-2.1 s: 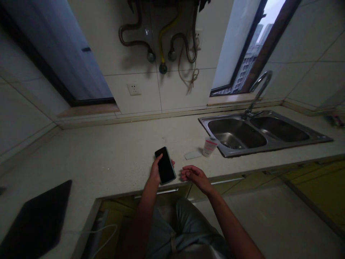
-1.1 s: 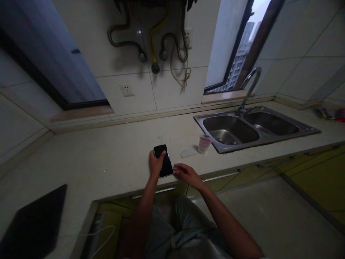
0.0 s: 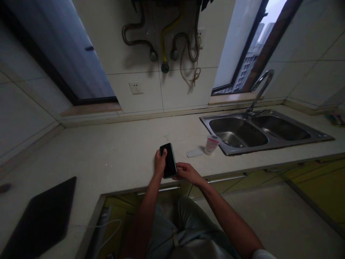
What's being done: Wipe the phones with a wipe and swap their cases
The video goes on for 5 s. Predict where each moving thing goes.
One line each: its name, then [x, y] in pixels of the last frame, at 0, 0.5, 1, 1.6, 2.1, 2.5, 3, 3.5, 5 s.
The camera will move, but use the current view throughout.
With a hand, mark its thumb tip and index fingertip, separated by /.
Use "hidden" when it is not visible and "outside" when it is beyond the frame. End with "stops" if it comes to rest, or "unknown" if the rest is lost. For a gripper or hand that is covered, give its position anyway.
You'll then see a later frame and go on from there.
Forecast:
smartphone with black screen and white back: [168, 160] [169, 160] [169, 159] [172, 157] [176, 159] [175, 156] [172, 154] [172, 158] [160, 158]
light blue cartoon phone case: [169, 160] [170, 160] [170, 159] [174, 157] [178, 159] [177, 156] [175, 154] [183, 149] [180, 159]
left hand: [167, 149]/[165, 151] [168, 147]/[166, 150] [163, 147]/[167, 152] [179, 155]/[164, 148] [186, 166]/[167, 151] [185, 165]/[166, 150] [178, 163]/[176, 152] [173, 166]/[176, 156] [168, 161]/[155, 154]
right hand: [175, 173]/[172, 170] [177, 174]/[174, 171] [176, 169]/[173, 167] [179, 170]/[175, 166] [184, 176]/[181, 172] [182, 171]/[178, 165] [179, 167]/[175, 160] [191, 158]/[186, 153] [187, 164]/[186, 156]

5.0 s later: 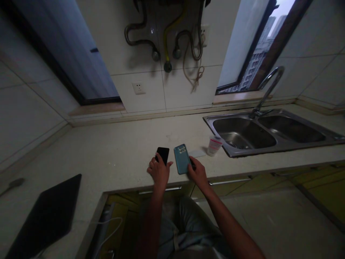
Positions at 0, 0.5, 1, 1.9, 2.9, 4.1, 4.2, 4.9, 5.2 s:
small white wipe: [198, 153] [198, 153] [198, 153] [198, 153] [200, 159] [217, 182] [215, 183] [209, 187] [209, 185]
clear bottle with pink label: [214, 146] [214, 146] [214, 146] [214, 146] [214, 146] [217, 161] [215, 163] [213, 167] [208, 161]
left hand: [170, 161]/[157, 154] [168, 161]/[158, 155] [167, 161]/[158, 155] [189, 170]/[185, 160] [182, 166]/[182, 159] [201, 159]/[200, 153] [199, 160]/[200, 155] [193, 156]/[198, 164] [190, 152]/[195, 158]
right hand: [189, 165]/[188, 156] [190, 163]/[188, 156] [190, 164]/[188, 157] [199, 160]/[196, 153] [208, 159]/[207, 154] [218, 161]/[214, 155] [217, 163]/[215, 157] [212, 166]/[211, 161] [208, 159]/[209, 155]

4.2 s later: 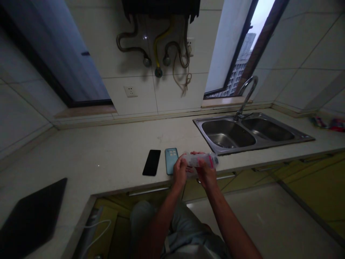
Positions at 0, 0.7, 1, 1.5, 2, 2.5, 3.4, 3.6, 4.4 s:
small white wipe: [192, 172] [189, 177] [189, 175] [192, 163] [197, 160] [202, 152] [203, 158] [205, 161] [202, 160]
clear bottle with pink label: [200, 160] [199, 164] [194, 159] [208, 151] [219, 149] [220, 150] [216, 147] [213, 146] [211, 149]
left hand: [185, 158]/[188, 154] [181, 155]/[186, 162] [178, 151]/[183, 158] [182, 150]/[183, 149] [191, 160]/[191, 156] [196, 152]/[188, 145] [194, 155]/[193, 151] [192, 156]/[192, 152] [190, 156]/[190, 155]
right hand: [201, 159]/[200, 155] [198, 163]/[197, 159] [194, 156]/[195, 154] [215, 146]/[211, 145] [225, 143]/[222, 144] [225, 144]/[222, 144] [219, 143]/[214, 140] [214, 145]/[209, 140] [208, 146]/[208, 143]

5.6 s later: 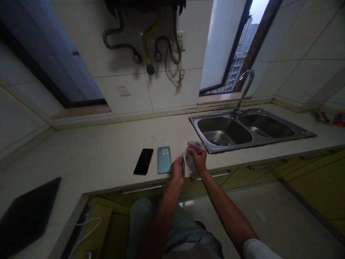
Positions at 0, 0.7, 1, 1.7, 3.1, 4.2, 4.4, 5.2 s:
small white wipe: [187, 166] [170, 162] [171, 161] [171, 164] [175, 150] [169, 169] [173, 166] [171, 151]
clear bottle with pink label: [195, 150] [198, 142] [197, 142] [195, 144] stops
left hand: [184, 158]/[186, 157] [168, 154]/[167, 154] [168, 154]/[168, 153] [171, 158]/[168, 153] [163, 153]/[169, 152] [159, 152]/[170, 150] [159, 152]/[170, 150] [162, 151]/[172, 149]
right hand: [189, 148]/[193, 144] [192, 142]/[195, 138] [195, 147]/[203, 138] [175, 163]/[174, 161] [179, 143]/[181, 148] [170, 184]/[166, 176] [171, 184]/[169, 173] [159, 164]/[160, 151]

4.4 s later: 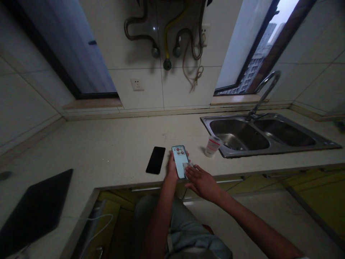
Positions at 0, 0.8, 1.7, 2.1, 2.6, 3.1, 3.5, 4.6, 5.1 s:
light blue cartoon phone case: [181, 161] [181, 155] [182, 162] [181, 162] [188, 165] [186, 166] [186, 162] stops
small white wipe: [188, 168] [185, 152] [188, 168] [189, 178] [203, 153] [196, 160] [189, 166] [189, 168] [194, 165]
left hand: [171, 151]/[184, 150] [176, 150]/[185, 149] [173, 152]/[183, 150] [174, 150]/[185, 153] [184, 157]/[183, 153] [168, 152]/[180, 150] [177, 151]/[182, 151] stops
right hand: [185, 186]/[183, 174] [172, 164]/[173, 150] unknown

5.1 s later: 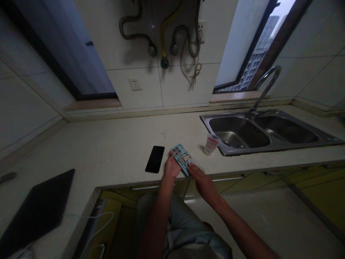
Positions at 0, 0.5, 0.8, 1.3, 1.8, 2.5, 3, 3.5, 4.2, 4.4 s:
light blue cartoon phone case: [184, 160] [185, 159] [188, 168] [189, 167] [182, 160] [182, 153] [185, 158] [185, 161] stops
small white wipe: [192, 163] [187, 157] [176, 151] hidden hidden [189, 170] [198, 160] [191, 163] stops
left hand: [173, 150]/[176, 147] [177, 151]/[180, 152] [181, 156]/[182, 152] [182, 154]/[181, 153] [173, 152]/[173, 151] [172, 149]/[171, 149] [181, 148]/[180, 147] [179, 150]/[175, 148] [163, 160]/[155, 151] [166, 154]/[158, 149]
right hand: [199, 179]/[185, 167] [177, 173]/[174, 159] [175, 157]/[174, 149] [176, 148]/[179, 154] [190, 162]/[187, 153] [190, 172]/[190, 166] [203, 159]/[201, 156] [194, 159]/[192, 158] [196, 158]/[193, 157] [198, 157]/[195, 156]

